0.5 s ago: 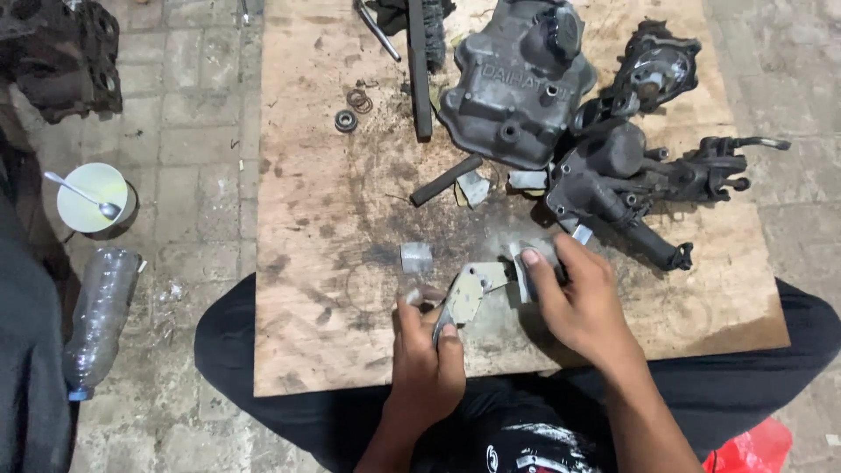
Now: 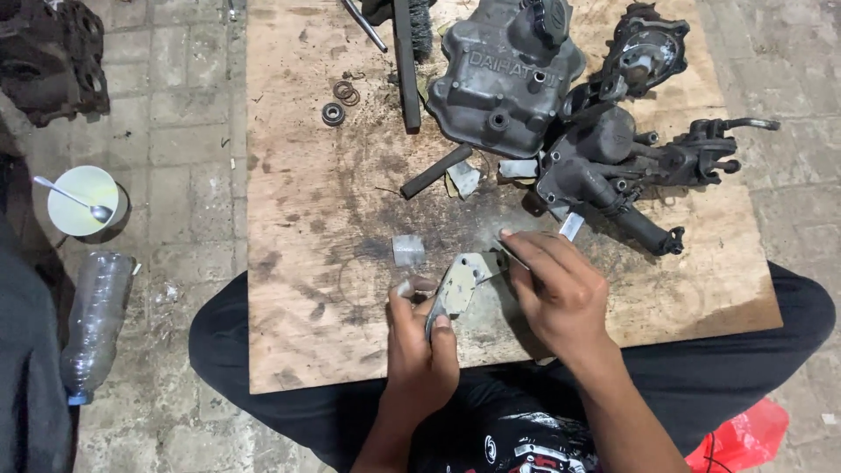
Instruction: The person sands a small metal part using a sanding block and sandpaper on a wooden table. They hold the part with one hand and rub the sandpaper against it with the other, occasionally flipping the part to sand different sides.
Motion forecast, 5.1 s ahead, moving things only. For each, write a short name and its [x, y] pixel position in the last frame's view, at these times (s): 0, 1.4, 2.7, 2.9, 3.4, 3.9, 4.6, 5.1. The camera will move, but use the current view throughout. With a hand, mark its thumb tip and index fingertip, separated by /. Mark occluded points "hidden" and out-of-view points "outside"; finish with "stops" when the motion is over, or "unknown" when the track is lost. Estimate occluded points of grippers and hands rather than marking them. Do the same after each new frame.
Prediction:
folded piece of sandpaper: [511, 252] [455, 274] [477, 237] [469, 252] [436, 290] [476, 235] [445, 272] [481, 231]
right hand: [515, 270]/[506, 234] [474, 297]/[463, 260] [492, 270]/[487, 234] [489, 282]/[489, 240] [466, 323]/[450, 318] [491, 265]/[492, 263] [465, 308]/[451, 285] [499, 259]/[496, 231]

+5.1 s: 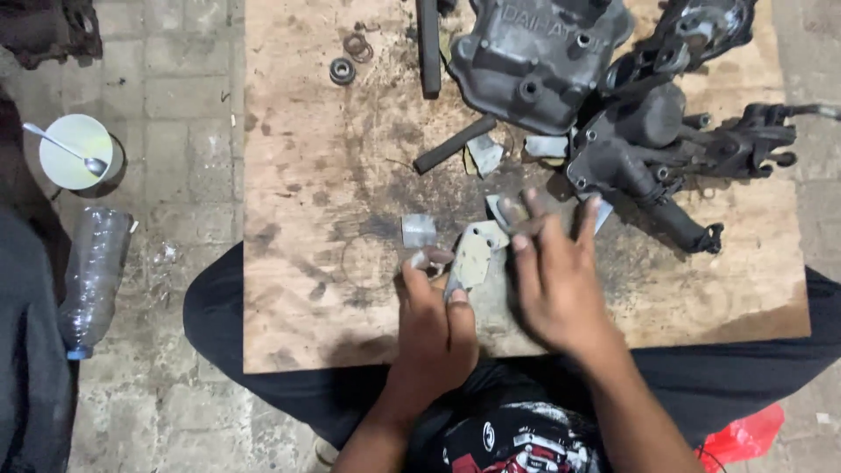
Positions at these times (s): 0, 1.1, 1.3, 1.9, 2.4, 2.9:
folded piece of sandpaper: [503, 212] [469, 256] [473, 249] [491, 223] [472, 244] [467, 245]
right hand: [521, 244]/[519, 213] [492, 286]/[476, 260] [496, 289]/[483, 250] [506, 255]/[510, 269] [501, 272]/[494, 266] [500, 281]/[486, 241]

